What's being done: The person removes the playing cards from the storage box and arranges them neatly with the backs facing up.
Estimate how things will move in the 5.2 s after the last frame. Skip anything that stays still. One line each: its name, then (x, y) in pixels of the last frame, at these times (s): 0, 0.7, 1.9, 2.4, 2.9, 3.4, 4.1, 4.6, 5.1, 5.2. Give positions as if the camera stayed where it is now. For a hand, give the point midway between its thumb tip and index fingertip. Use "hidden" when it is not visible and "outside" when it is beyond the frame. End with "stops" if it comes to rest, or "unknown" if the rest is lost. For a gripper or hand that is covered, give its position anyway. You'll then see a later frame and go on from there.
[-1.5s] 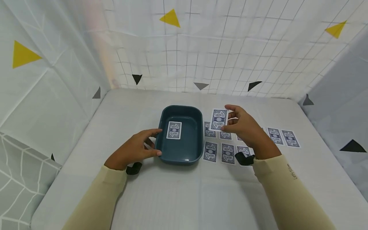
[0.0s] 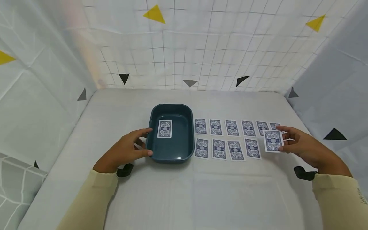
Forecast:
blue-backed playing card: (273, 141) (271, 149) hidden (269, 151) stops
blue-backed playing card: (164, 129) (164, 129) (164, 129) (164, 129) (164, 129) (164, 129) (161, 128) (160, 130) (164, 121) (166, 118)
right hand: (280, 139) (278, 147) (225, 111) (192, 102) (171, 107) (172, 121) (171, 128) (168, 125) (172, 115) (173, 111)

